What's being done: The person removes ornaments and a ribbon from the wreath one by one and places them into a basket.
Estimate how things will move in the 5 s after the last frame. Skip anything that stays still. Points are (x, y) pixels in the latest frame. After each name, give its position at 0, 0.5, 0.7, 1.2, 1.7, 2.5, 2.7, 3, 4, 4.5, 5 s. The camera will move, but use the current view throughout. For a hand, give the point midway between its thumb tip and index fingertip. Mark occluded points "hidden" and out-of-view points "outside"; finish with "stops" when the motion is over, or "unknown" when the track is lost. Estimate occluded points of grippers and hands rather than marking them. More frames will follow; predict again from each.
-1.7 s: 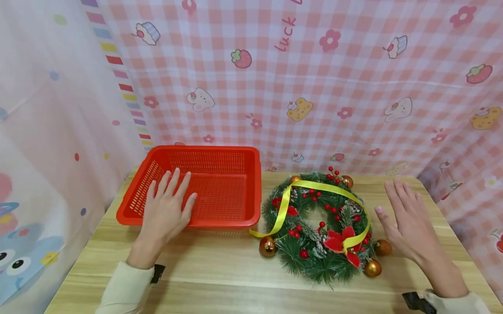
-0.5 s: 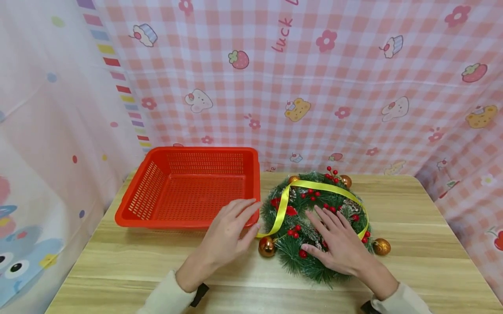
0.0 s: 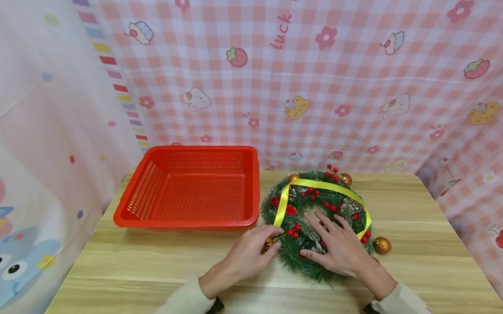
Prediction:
shiny gold ball ornament: (267, 245) (269, 244) (269, 240) (275, 240) (278, 235) (236, 197) (229, 196) (225, 197) (214, 202) stops
left hand: (281, 235) (275, 235) (275, 232) (284, 230) (290, 224) (246, 188) (241, 186) (239, 184) (262, 194) stops

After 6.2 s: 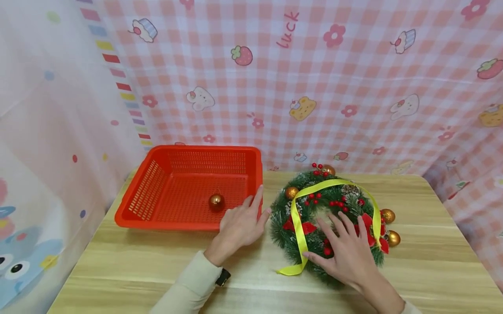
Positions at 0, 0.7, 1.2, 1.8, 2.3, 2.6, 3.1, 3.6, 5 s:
textured gold ball ornament: (292, 193) (292, 193) (292, 193) (292, 193) (294, 208) (293, 208) (291, 208) (285, 198) hidden
left hand: (264, 195) (265, 195) (265, 195) (279, 196) (294, 198) (292, 200) (292, 202) (286, 192) (238, 187)
right hand: (306, 232) (303, 233) (312, 240) stops

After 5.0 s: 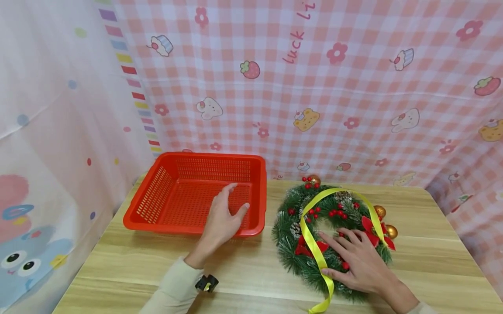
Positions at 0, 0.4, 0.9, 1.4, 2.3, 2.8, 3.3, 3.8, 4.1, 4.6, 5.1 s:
left hand: (242, 192) (262, 196) (267, 199) stops
right hand: (316, 247) (316, 249) (320, 252) (313, 230) (289, 222) (292, 240) (309, 259) (342, 228) (346, 224) (345, 224) (346, 219)

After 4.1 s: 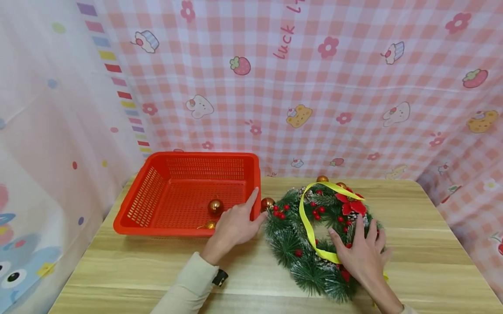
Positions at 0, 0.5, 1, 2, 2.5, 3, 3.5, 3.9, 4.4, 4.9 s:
shiny gold ball ornament: (267, 205) (267, 205) (267, 205) (267, 205) (267, 205) (267, 205) (267, 205) (280, 253) (278, 256) (281, 258)
left hand: (261, 198) (261, 198) (261, 198) (261, 198) (261, 197) (265, 200) (287, 233) (282, 244) stops

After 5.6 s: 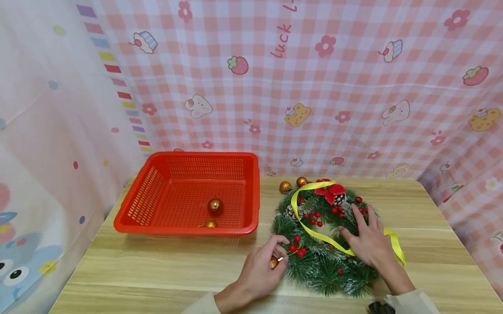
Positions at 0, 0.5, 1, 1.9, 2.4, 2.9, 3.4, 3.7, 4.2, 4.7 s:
shiny gold ball ornament: (272, 263) (277, 264) (281, 262) (287, 258) (278, 257) (247, 229) (224, 206) (207, 200) (203, 201) (231, 204)
left hand: (286, 247) (289, 248) (293, 245) (302, 243) (297, 239) (267, 209) (242, 189) (222, 183) (218, 183) (232, 188)

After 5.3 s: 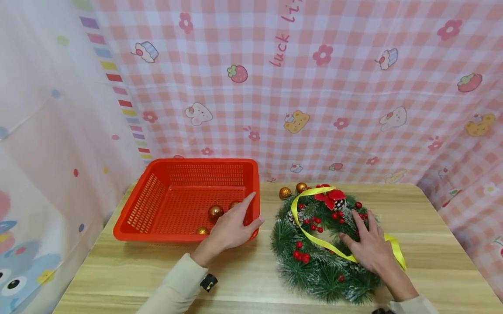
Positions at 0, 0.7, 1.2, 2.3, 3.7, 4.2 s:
green Christmas wreath with yellow ribbon: (330, 243) (329, 242) (330, 239) (326, 236) (329, 233) (329, 232)
right hand: (340, 217) (338, 214) (349, 207) (341, 219) (342, 223) (341, 225)

